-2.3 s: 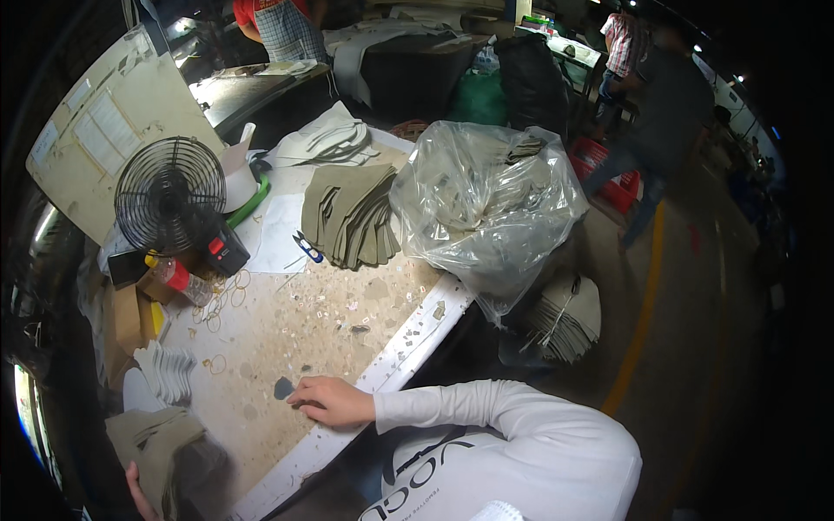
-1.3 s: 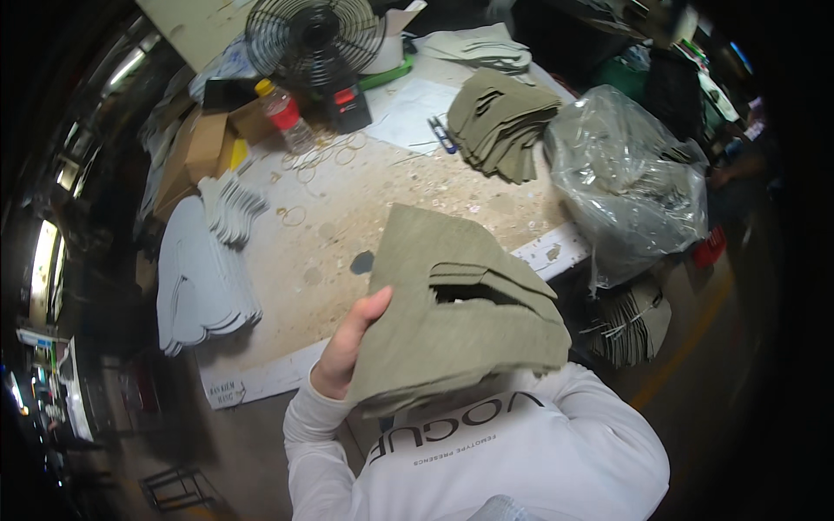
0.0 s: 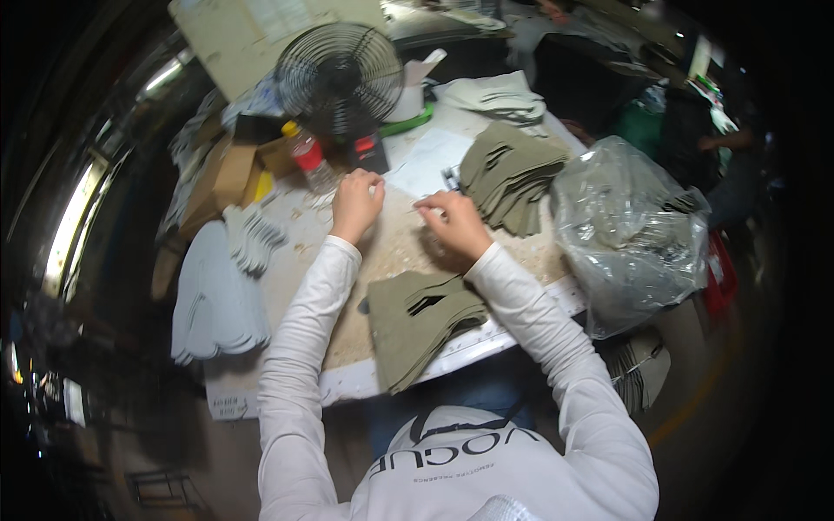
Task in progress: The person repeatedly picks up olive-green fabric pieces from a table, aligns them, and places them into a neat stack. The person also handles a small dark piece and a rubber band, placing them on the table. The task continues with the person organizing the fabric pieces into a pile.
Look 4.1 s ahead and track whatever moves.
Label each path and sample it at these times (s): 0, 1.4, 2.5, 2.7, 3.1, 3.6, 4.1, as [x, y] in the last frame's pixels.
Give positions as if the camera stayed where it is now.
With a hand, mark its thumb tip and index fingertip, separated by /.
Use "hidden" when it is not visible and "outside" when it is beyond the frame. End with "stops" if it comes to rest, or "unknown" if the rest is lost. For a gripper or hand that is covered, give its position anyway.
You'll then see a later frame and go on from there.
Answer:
stack of olive-green fabric pieces: [417, 319] [417, 319] [417, 319] [417, 319] [417, 319] [411, 330] [412, 336]
thin white tie strip: [401, 193] [414, 204] [470, 214] [463, 221] [428, 231] [405, 238] [416, 240]
left hand: [379, 188]/[379, 183] [391, 190]/[389, 190] [329, 248]/[332, 250] [327, 254]/[327, 257] [340, 262]/[339, 265] [345, 262]/[343, 267] [335, 251]/[337, 257]
right hand: [422, 210]/[419, 205] [427, 227]/[422, 213] [517, 198]/[523, 205] [521, 201]/[527, 207] [518, 195]/[525, 190] [372, 284]/[397, 281] [380, 316]/[406, 289]

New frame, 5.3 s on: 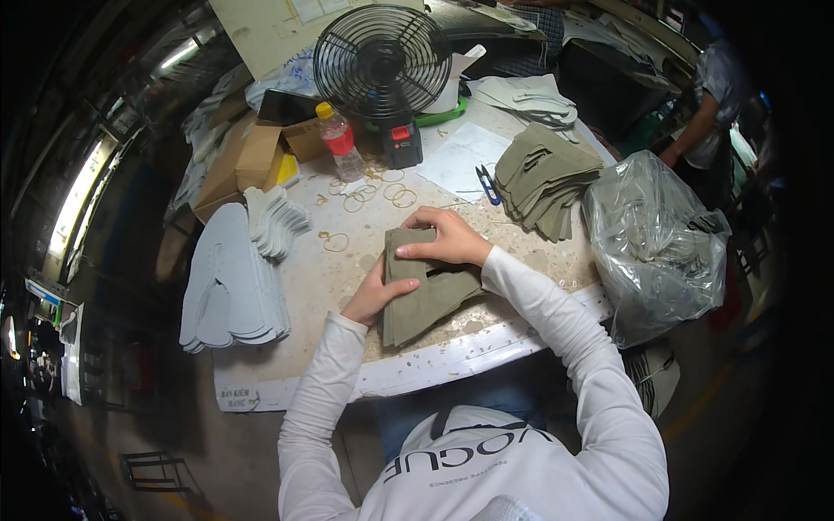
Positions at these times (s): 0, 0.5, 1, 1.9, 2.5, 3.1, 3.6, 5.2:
stack of olive-green fabric pieces: [424, 287] [321, 234] [435, 270] [437, 261] [421, 281] stops
thin white tie strip: hidden [419, 259] hidden hidden [437, 224] [366, 266] [373, 253] [383, 262]
left hand: [412, 279]/[409, 249] [279, 244]/[312, 223] [378, 264]/[403, 253] [405, 256]/[409, 261] [377, 271]/[364, 288] [353, 248]/[356, 266] [368, 258]/[372, 260] [372, 261]/[380, 274]
right hand: [401, 251]/[406, 231] [442, 252]/[443, 247] [435, 264]/[426, 253] [466, 224]/[449, 223] [435, 219]/[443, 230] [370, 275]/[381, 267] [378, 255]/[374, 269] [383, 245]/[381, 259]

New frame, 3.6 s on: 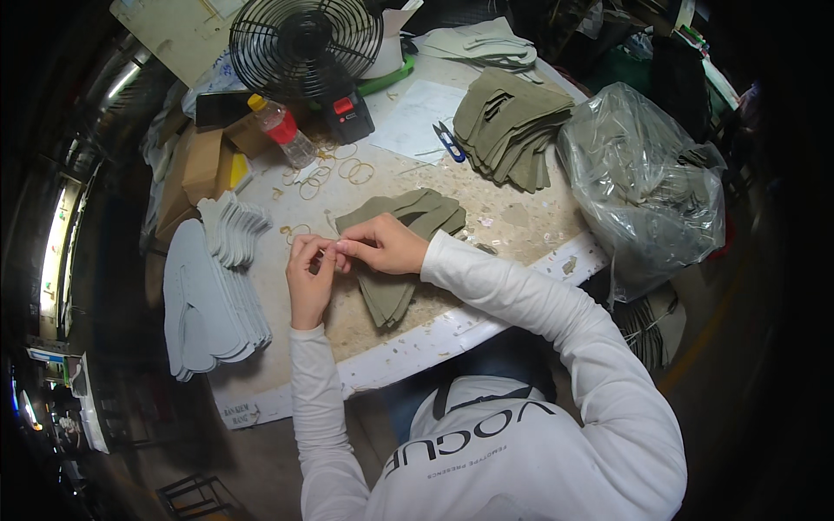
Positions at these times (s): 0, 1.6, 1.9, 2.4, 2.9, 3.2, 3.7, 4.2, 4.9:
thin white tie strip: [334, 242] [352, 247] [358, 249] [364, 255] [368, 242] [373, 227] [367, 226] [364, 227] [372, 215]
left hand: [333, 245]/[338, 247] [339, 247]/[350, 259] [342, 250]/[350, 263] [353, 267]/[351, 270] [365, 255]/[362, 248] [368, 243]/[367, 243] [357, 237]/[362, 238] [367, 243]/[372, 249] [361, 230]/[360, 234]
right hand: [339, 242]/[340, 258] [345, 230]/[346, 244] [355, 223]/[355, 235] [356, 227]/[361, 243] [364, 224]/[369, 241] [364, 206]/[355, 180] [378, 239]/[354, 236] [372, 237]/[359, 238] [379, 197]/[386, 204]

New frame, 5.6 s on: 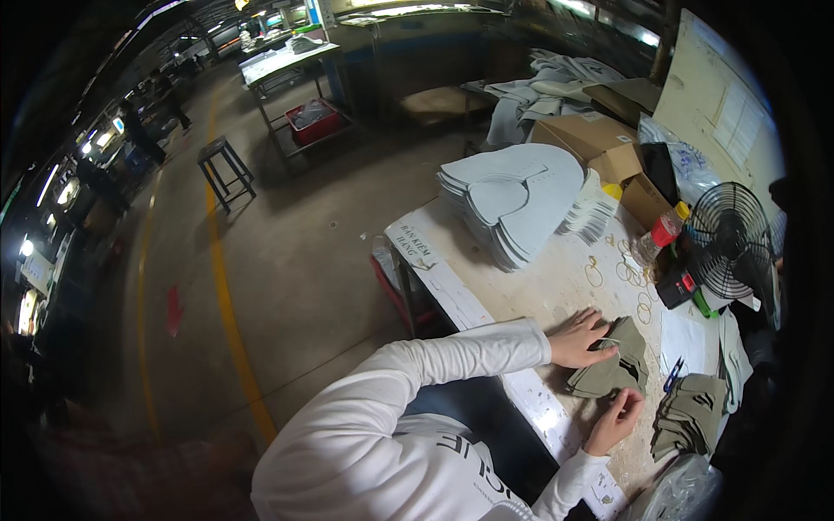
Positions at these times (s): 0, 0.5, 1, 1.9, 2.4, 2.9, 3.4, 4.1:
stack of olive-green fabric pieces: [612, 363] [605, 409] outside outside outside outside outside outside
thin white tie strip: [610, 344] [596, 386] outside outside outside outside hidden hidden
clear plastic bag of fabric pieces: [678, 492] [678, 492] [678, 492] [678, 492] [678, 492] [678, 492] [678, 492] outside
left hand: [607, 355]/[606, 325] [599, 414]/[577, 377] [577, 473]/[615, 452] [573, 470]/[599, 453] unknown
right hand: [624, 391]/[622, 391] [625, 449]/[617, 423] outside outside outside outside outside unknown

